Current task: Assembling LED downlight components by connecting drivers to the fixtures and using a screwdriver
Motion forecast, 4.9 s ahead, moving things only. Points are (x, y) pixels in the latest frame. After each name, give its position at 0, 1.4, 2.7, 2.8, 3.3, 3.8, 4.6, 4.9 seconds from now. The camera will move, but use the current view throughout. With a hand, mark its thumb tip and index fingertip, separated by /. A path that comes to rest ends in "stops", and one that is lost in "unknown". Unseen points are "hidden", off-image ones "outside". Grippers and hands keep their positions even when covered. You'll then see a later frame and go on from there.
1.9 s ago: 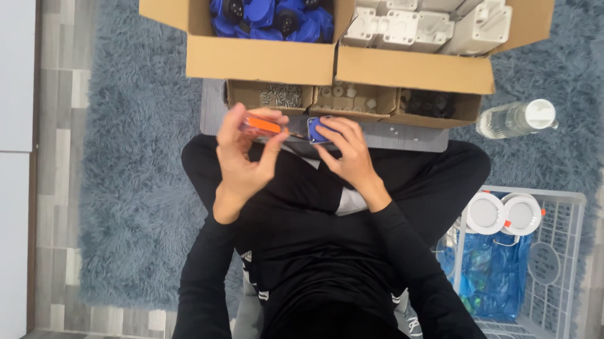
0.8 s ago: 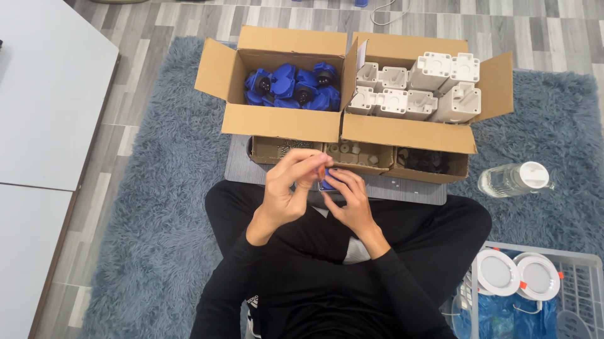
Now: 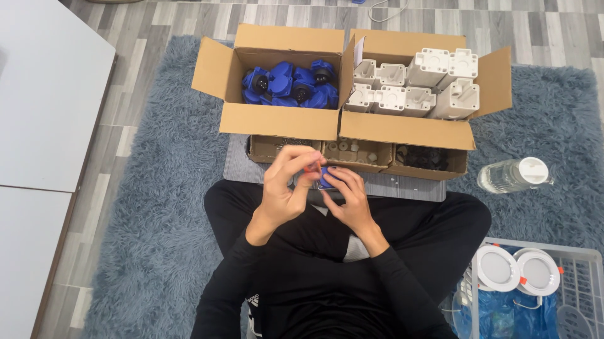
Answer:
orange-handled screwdriver: (317, 168) (316, 172) (318, 167) (316, 166) (314, 165) (310, 171) (345, 287) (333, 289)
left hand: (320, 172)/(324, 153) (310, 169)/(323, 151) (313, 168)/(321, 144) (324, 175)/(319, 145) (323, 174)/(317, 141) (320, 176)/(309, 142) (345, 296)/(360, 281) (354, 279)/(359, 267)

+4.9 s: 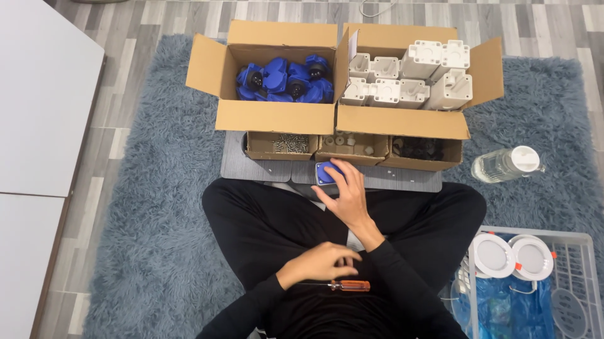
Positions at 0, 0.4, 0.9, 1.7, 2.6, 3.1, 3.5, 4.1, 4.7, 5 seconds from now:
assembled blue and white socket: (327, 173) (325, 175) (320, 217) (348, 222) (352, 219) (349, 223) (349, 220) stops
left hand: (352, 273)/(357, 261) (308, 210)/(314, 204) (292, 198)/(320, 199) (338, 231)/(341, 204) (348, 236)/(348, 207) (333, 208)/(346, 208) (341, 225)/(343, 204) (335, 209)/(346, 204) (352, 237)/(347, 203) (352, 237)/(347, 198)
right hand: (315, 187)/(327, 167) (313, 184)/(323, 168) (315, 229)/(323, 208) (343, 234)/(352, 205) (351, 228)/(354, 207) (347, 240)/(349, 212) (350, 228)/(351, 203) (349, 236)/(353, 205) (355, 220)/(353, 203) (350, 228)/(354, 204)

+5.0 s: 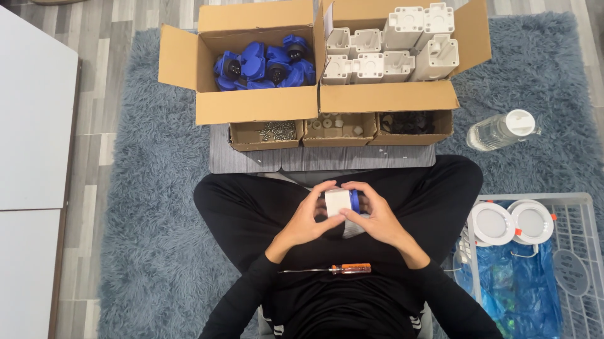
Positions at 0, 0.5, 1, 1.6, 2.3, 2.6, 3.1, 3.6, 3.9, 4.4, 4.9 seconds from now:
assembled blue and white socket: (341, 202) (341, 205) (380, 213) (572, 304) outside (479, 333) (494, 333) hidden hidden hidden hidden
blue socket cap with black core: (294, 48) (294, 48) (294, 48) (294, 48) (294, 48) (294, 48) (294, 48) (294, 48) (294, 48) (304, 38) (300, 37)
left hand: (344, 220)/(335, 181) (338, 208)/(339, 191) (348, 232)/(351, 202) (350, 230)/(352, 211) (347, 235)/(350, 225) (337, 224)/(340, 211) (341, 222)/(344, 208) (333, 151)/(336, 131) (306, 52)/(299, 20) (313, 56)/(304, 28) (301, 36)/(300, 30)
right hand: (341, 212)/(343, 187) (341, 223)/(344, 189) (379, 224)/(385, 199) (555, 308)/(586, 300) outside/(482, 333) outside/(476, 320) (493, 261)/(502, 253) (434, 181)/(463, 164) (431, 178)/(457, 164) (435, 176)/(461, 160) (435, 176)/(461, 160)

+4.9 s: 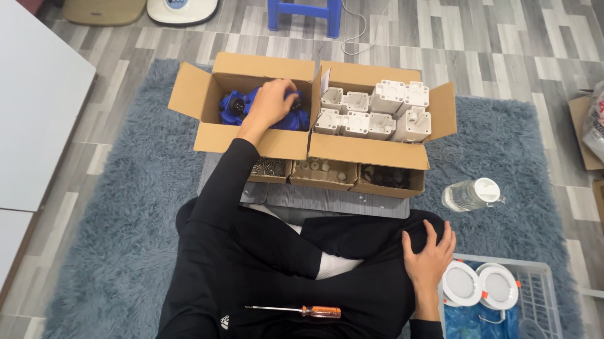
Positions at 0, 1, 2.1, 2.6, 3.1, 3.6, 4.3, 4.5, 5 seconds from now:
blue socket cap with black core: (292, 98) (282, 180) (310, 209) (312, 205) stops
black rubber gasket: hidden hidden hidden hidden hidden hidden (392, 180) (397, 183) (333, 213)
left hand: (293, 98)/(292, 93) (279, 189)/(286, 163) (320, 222)/(315, 198) (321, 216)/(316, 194) (322, 214)/(316, 192) (322, 216)/(316, 194) (321, 217)/(316, 194) (321, 218)/(310, 191) (323, 225)/(323, 201)
right hand: (404, 235)/(427, 223) (418, 224)/(424, 220) (376, 175)/(381, 182) (372, 173)/(384, 177) (374, 177)/(389, 181) (362, 168)/(388, 169) (390, 187)/(386, 176) (396, 187)/(393, 179) (342, 222)/(347, 208)

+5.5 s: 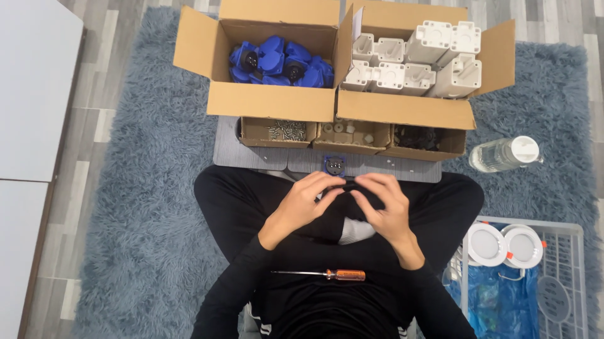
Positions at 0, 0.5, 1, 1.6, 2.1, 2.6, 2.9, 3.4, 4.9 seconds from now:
black rubber gasket: (350, 184) (342, 188) (336, 171) (334, 177) (338, 179) (336, 177) (336, 176) (336, 177) (327, 167)
white plastic socket housing: (429, 41) (429, 41) hidden hidden hidden hidden hidden hidden (401, 135)
left hand: (339, 189)/(346, 179) (332, 190)/(336, 188) (329, 177)/(331, 177) (328, 183)/(329, 182) (330, 184)/(332, 184) (332, 186)/(331, 185) (341, 191)/(329, 168) (340, 189)/(328, 164) (331, 182)/(323, 157)
right hand: (353, 191)/(357, 178) (351, 190)/(350, 187) (346, 179)/(345, 177) (344, 184)/(342, 182) (347, 184)/(345, 183) (347, 185)/(344, 183) (346, 183)/(344, 182) (345, 185)/(344, 183) (394, 153)/(428, 127)

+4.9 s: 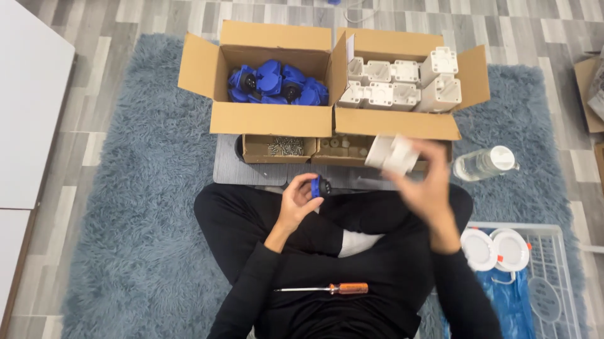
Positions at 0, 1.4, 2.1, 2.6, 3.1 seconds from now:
blue socket cap with black core: (320, 187) (329, 201) (306, 205) stops
white plastic socket housing: (391, 154) (347, 201) (319, 200) (323, 207) (322, 205)
left hand: (325, 201)/(316, 178) (341, 216)/(328, 187) (313, 202)/(316, 185) (319, 204)/(324, 192) (318, 201)/(322, 191)
right hand: (384, 171)/(413, 146) (341, 212)/(353, 200) (334, 182)/(333, 162) (325, 142)/(333, 146) (327, 140)/(337, 144)

